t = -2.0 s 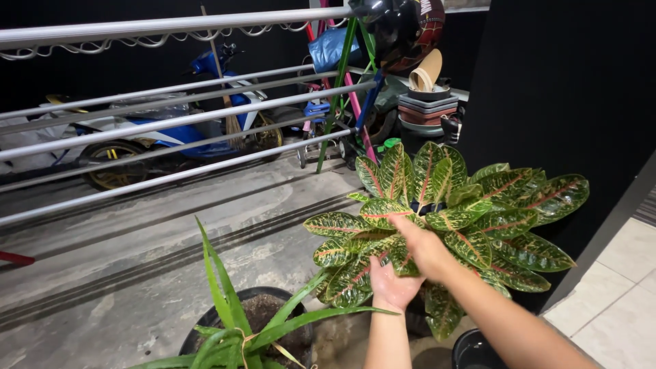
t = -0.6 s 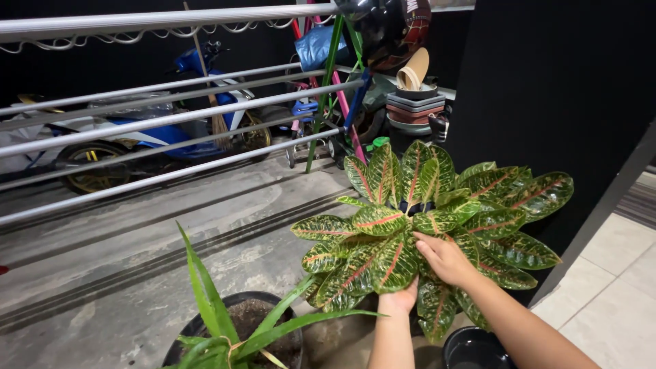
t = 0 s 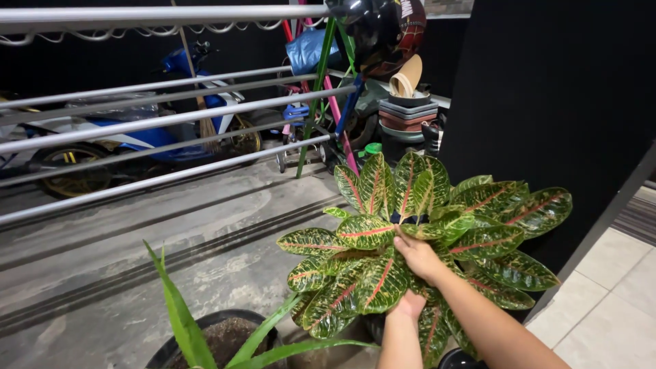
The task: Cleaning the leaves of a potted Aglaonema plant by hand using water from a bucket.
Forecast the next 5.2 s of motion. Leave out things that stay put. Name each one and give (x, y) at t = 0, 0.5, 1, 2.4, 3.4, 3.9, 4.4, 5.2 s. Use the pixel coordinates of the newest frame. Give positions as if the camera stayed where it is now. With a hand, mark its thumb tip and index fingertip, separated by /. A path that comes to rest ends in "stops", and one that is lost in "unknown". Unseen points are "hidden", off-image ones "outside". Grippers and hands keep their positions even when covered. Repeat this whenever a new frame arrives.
left hand: (387, 261)/(405, 246) (403, 258)/(416, 245) (397, 248)/(415, 235) (393, 255)/(406, 240) (393, 249)/(408, 243) (386, 236)/(400, 221) (359, 252)/(375, 238) (389, 246)/(406, 232)
right hand: (394, 239)/(396, 224) (394, 233)/(397, 222) (397, 234)/(395, 230) (401, 244)/(400, 231) (389, 243)/(393, 229) (386, 232)/(388, 227) (386, 255)/(385, 245) (390, 241)/(407, 228)

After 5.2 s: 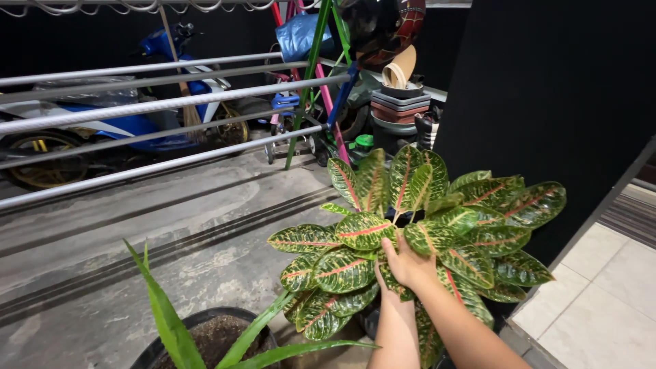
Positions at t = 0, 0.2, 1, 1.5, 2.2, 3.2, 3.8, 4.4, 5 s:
left hand: (382, 247)/(399, 232) (383, 250)/(400, 234) (370, 263)/(387, 237) (398, 260)/(411, 248) (360, 250)/(359, 248) (362, 254)/(379, 245) (353, 247)/(384, 238) (348, 251)/(381, 243) (356, 248)/(380, 245)
right hand: (384, 242)/(401, 228) (395, 254)/(406, 241) (377, 263)/(373, 234) (412, 238)/(399, 224) (377, 246)/(380, 235) (375, 237)/(381, 237) (370, 242)/(368, 237) (369, 251)/(371, 251) (375, 290)/(373, 262)

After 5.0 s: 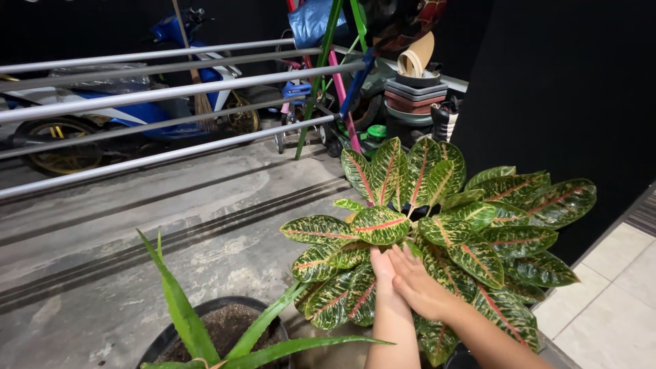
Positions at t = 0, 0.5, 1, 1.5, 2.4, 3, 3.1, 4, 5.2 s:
left hand: (374, 236)/(398, 233) (377, 237)/(410, 226) (354, 246)/(367, 260) (342, 272)/(347, 286) (351, 267)/(388, 261) (369, 256)/(393, 246) (368, 259)/(393, 250) (365, 259)/(402, 255) (332, 263)/(351, 262)
right hand: (394, 278)/(393, 250) (433, 253)/(414, 254) (416, 274)/(409, 277) (374, 316)/(368, 295) (387, 249)/(392, 237) (388, 265)/(392, 243) (387, 274)/(394, 247) (395, 258)/(386, 259) (389, 322)/(364, 288)

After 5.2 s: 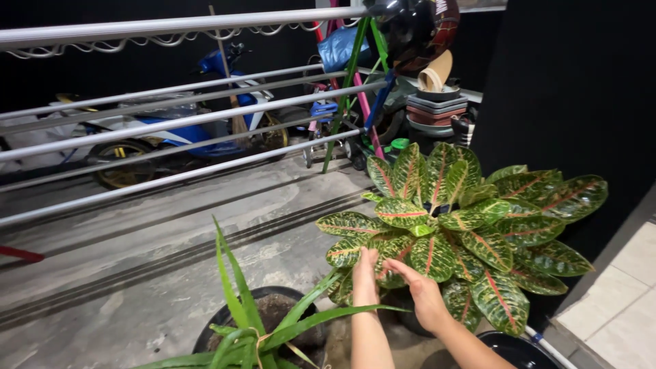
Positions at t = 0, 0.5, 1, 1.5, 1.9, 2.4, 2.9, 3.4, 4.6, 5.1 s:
left hand: (362, 249)/(378, 250) (343, 266)/(347, 281) (360, 285)/(356, 276) (341, 265)/(372, 261) (343, 263)/(382, 258) (364, 257)/(380, 244) (355, 262)/(372, 255) (357, 265)/(377, 259) (358, 260)/(377, 268) (357, 259)/(372, 266)
right hand: (413, 282)/(391, 261) (439, 305)/(418, 303) (382, 307)/(385, 288) (391, 263)/(406, 240) (385, 262)/(389, 246) (386, 274)/(386, 254) (382, 281)/(382, 263) (379, 290)/(373, 267) (418, 274)/(367, 275) (419, 276)/(374, 271)

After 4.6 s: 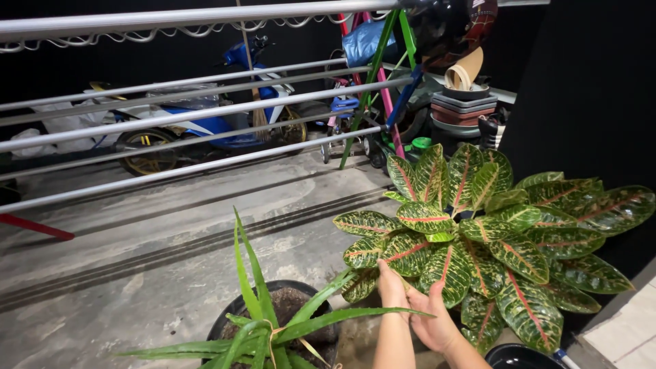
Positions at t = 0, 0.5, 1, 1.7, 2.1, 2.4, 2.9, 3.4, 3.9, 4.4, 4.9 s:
left hand: (378, 261)/(398, 270) (378, 260)/(392, 268) (355, 252)/(372, 247) (466, 273)/(486, 292) (482, 326)/(471, 330) (487, 320)/(484, 322) (461, 313)/(466, 318) (541, 319)/(533, 310) (614, 288)/(596, 289) (617, 256)/(583, 254) (644, 276)/(609, 261)
right hand: (443, 281)/(389, 278) (445, 283)/(396, 274) (477, 279)/(417, 261) (522, 316)/(498, 317) (505, 339)/(497, 347) (500, 327)/(499, 332) (515, 328)/(508, 330) (643, 296)/(625, 298) outside/(620, 283) outside/(591, 255) (619, 255)/(565, 259)

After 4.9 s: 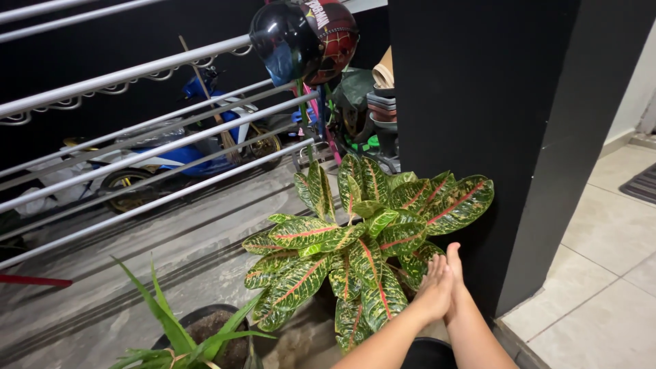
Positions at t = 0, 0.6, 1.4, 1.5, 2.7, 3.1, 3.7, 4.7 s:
left hand: (448, 266)/(441, 253) (416, 242)/(412, 249) (375, 245)/(368, 244) (372, 240)/(357, 239) (379, 241)/(376, 242) (387, 252)/(393, 259) (393, 262)/(374, 274) (343, 241)/(348, 251)
right hand: (457, 245)/(434, 252) (449, 241)/(410, 245) (423, 229)/(420, 228) (418, 228)/(405, 233) (409, 231)/(373, 241) (412, 230)/(384, 231) (409, 232)/(377, 239) (413, 237)/(397, 239)

